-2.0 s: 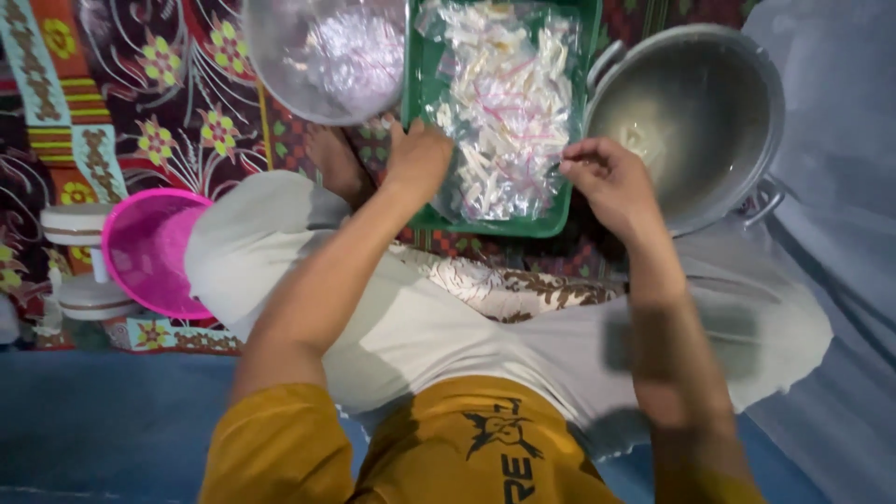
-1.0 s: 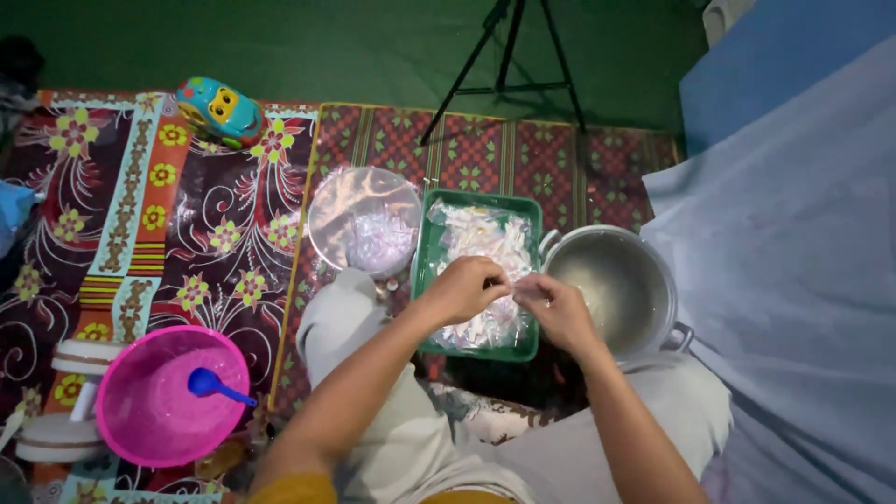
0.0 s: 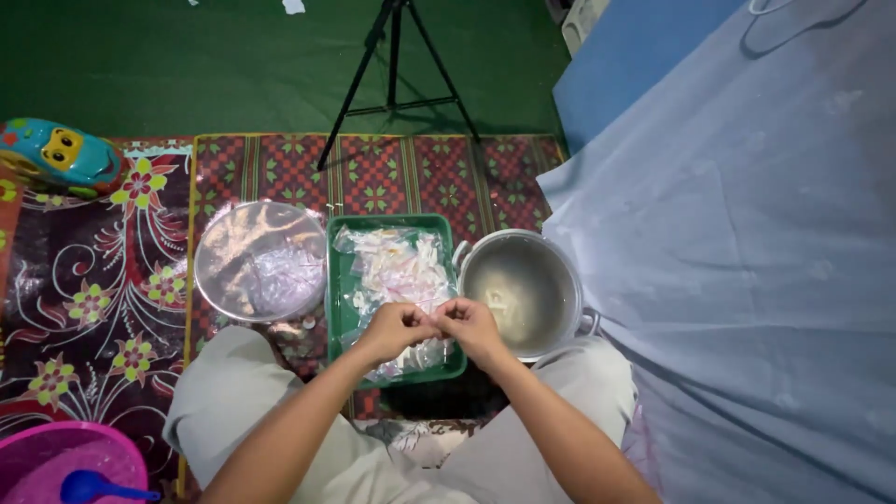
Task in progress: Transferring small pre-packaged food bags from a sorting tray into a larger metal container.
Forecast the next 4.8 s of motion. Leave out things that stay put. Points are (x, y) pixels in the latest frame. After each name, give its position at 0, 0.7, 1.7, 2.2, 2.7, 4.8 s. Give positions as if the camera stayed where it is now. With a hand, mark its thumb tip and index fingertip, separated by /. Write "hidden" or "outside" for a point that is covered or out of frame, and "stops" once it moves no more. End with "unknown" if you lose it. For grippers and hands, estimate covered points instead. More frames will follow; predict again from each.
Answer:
small clear zip bag of white food: (431, 330) (427, 324) (508, 279) (522, 282) (523, 280) hidden
left hand: (431, 333)/(425, 332) (413, 322)/(413, 316) (405, 311)/(404, 305) (409, 313)/(410, 308) (411, 316)/(411, 311) (371, 278)/(371, 249)
right hand: (433, 319)/(437, 317) (432, 327)/(436, 324) (518, 282)/(516, 271) (534, 286)/(533, 285) (542, 290)/(537, 288) unknown

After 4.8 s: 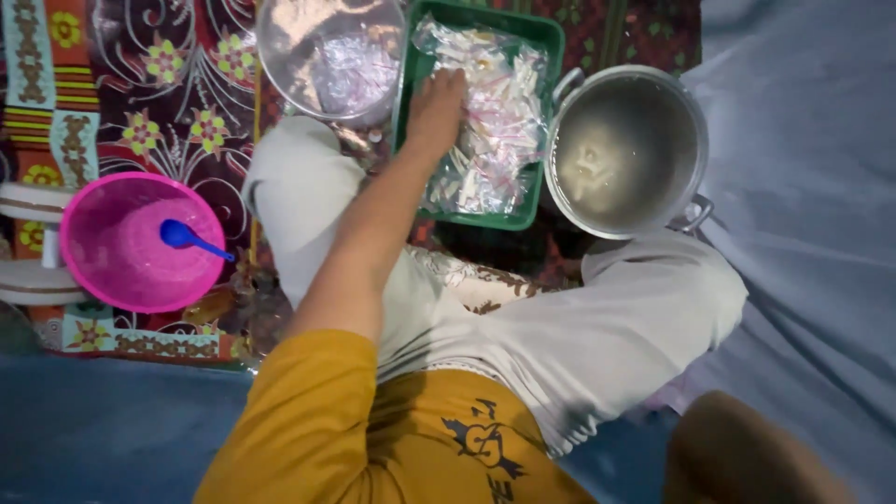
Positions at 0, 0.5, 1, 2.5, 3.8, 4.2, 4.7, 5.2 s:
small clear zip bag of white food: hidden hidden (532, 151) (519, 164) (502, 169) (515, 162) (506, 166) (520, 146)
left hand: (453, 112)/(459, 76) (460, 96)/(463, 100) (516, 147)/(516, 140) (501, 160)/(526, 145) (504, 171)/(505, 163) (514, 155)/(505, 160) (495, 160)/(498, 153) (491, 138)/(490, 126)

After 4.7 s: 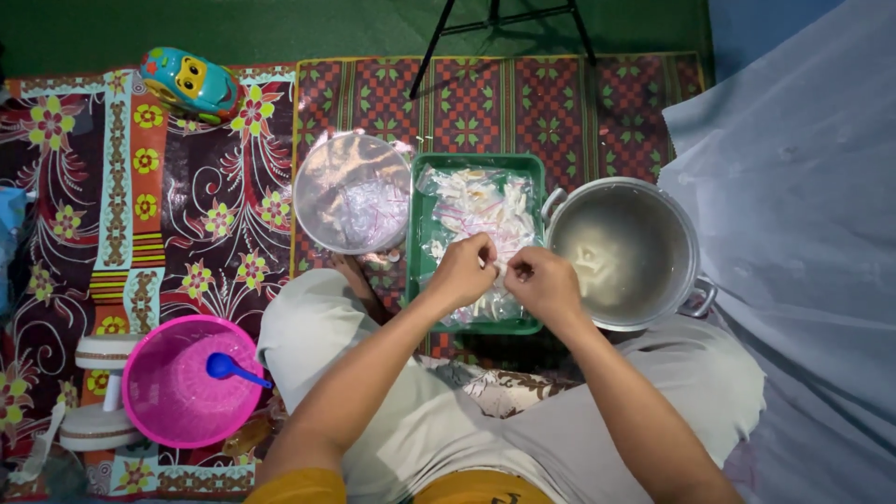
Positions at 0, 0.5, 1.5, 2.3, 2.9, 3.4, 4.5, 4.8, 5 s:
small clear zip bag of white food: (501, 273) (511, 255) (619, 251) (622, 259) (531, 267) (354, 216) hidden hidden hidden
small clear zip bag of white food: hidden hidden hidden hidden hidden hidden (469, 226) (510, 246) (525, 237)
left hand: (491, 267)/(493, 262) (485, 250)/(482, 239) (487, 248)/(481, 246) (487, 251)/(482, 249) (506, 279)/(500, 243) (362, 222)/(355, 215) (455, 236)/(454, 229) (509, 256)/(504, 241) (524, 265)/(515, 244)
right hand: (507, 273)/(511, 265) (531, 252)/(536, 246) (646, 257)/(643, 256) (643, 256)/(640, 252) (561, 268)/(556, 260) (523, 267)/(521, 258) (510, 276)/(516, 246) (527, 240)/(529, 239) (539, 234)/(542, 232)

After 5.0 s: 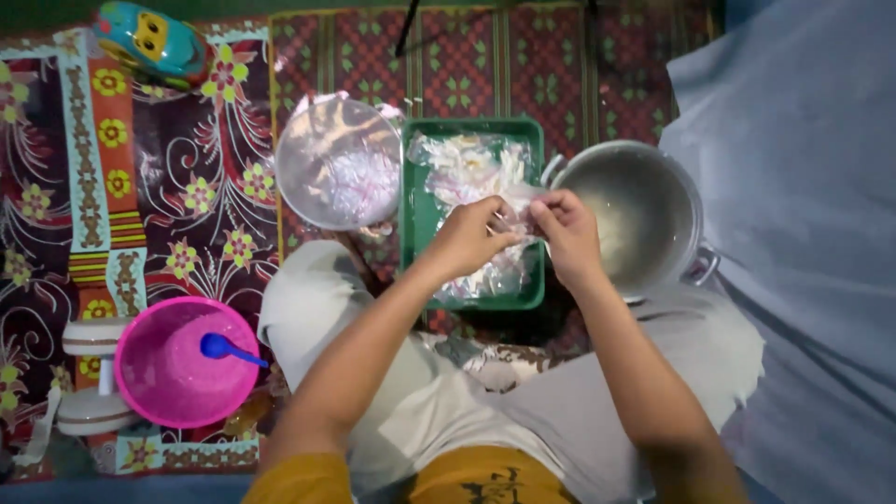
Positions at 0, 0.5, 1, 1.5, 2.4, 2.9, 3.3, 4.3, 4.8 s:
small clear zip bag of white food: (519, 210) (513, 222) (520, 232) (520, 240) (516, 227) (562, 218) (623, 220) (626, 238) (591, 233)
left hand: (519, 241)/(508, 219) (504, 212)/(504, 209) (512, 219)/(516, 215) (520, 247)/(512, 242) (500, 232)/(497, 224) (497, 233)/(496, 216) (456, 254)/(466, 239) (456, 256)/(461, 237) (479, 252)/(482, 220)
right hand: (535, 206)/(537, 204) (522, 227)/(518, 225) (528, 223)/(536, 216) (523, 228)/(528, 222) (527, 225)/(536, 200) (576, 214)/(585, 201) (643, 219)/(645, 214) (637, 231)/(638, 227) (603, 233)/(604, 224)

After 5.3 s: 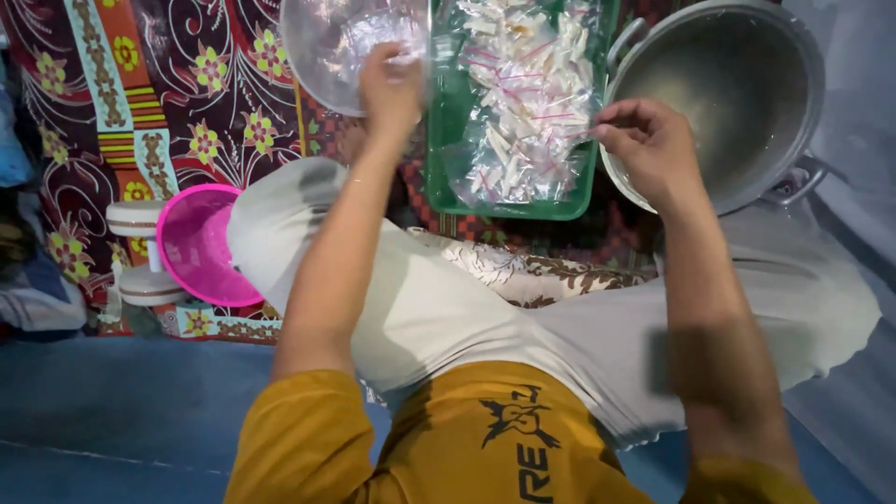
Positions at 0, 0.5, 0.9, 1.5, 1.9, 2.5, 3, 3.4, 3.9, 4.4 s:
small clear zip bag of white food: (407, 50) (365, 33) hidden hidden hidden hidden hidden hidden hidden hidden
small clear zip bag: hidden hidden hidden (483, 124) (589, 133) (597, 117) (595, 119) (446, 49) (358, 50) hidden
left hand: (422, 72)/(410, 52) (376, 62)/(330, 31) (450, 143)/(451, 127) (463, 123)/(471, 119) (577, 138)/(590, 111) (566, 109)/(566, 100) (562, 105)/(562, 98) (459, 55)/(462, 54) (365, 69)/(339, 48) (493, 114)/(499, 98)
right hand: (600, 136)/(603, 122) (599, 141)/(596, 127) (592, 144)/(590, 130) (574, 159)/(580, 124) (572, 155)/(577, 123) (622, 127)/(638, 106) (630, 121)/(643, 103) (643, 117)/(656, 104) (644, 115)/(652, 107) (635, 118)/(640, 108)

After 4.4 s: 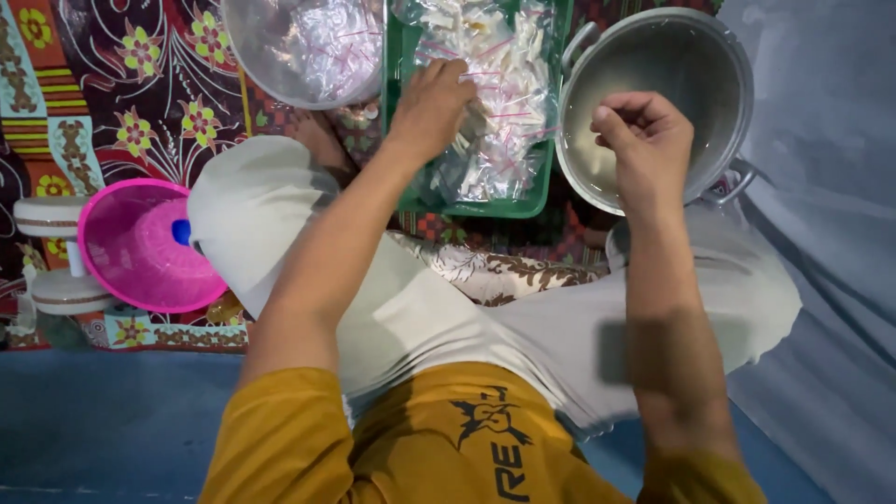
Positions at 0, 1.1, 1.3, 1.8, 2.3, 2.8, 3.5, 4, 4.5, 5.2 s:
small clear zip bag of white food: (469, 101) (539, 135) (529, 129) (539, 121) (541, 139) (539, 153) (525, 151) (541, 135) (644, 103) (683, 121)
left hand: (463, 111)/(469, 96) (526, 108)/(521, 107) (510, 83)/(503, 87) (523, 115)/(528, 103) (529, 134)/(528, 130) (538, 159)/(529, 150) (520, 151)/(521, 132) (520, 142)/(529, 119) (500, 130)/(503, 95) (467, 135)/(472, 116)
right hand: (602, 116)/(607, 107) (552, 119)/(555, 109) (555, 109)/(557, 100) (514, 141)/(550, 79) (540, 126)/(565, 110) (546, 138)/(552, 132) (536, 161)/(540, 153) (570, 136)/(570, 117) (672, 105)/(679, 94) (704, 117)/(708, 112)

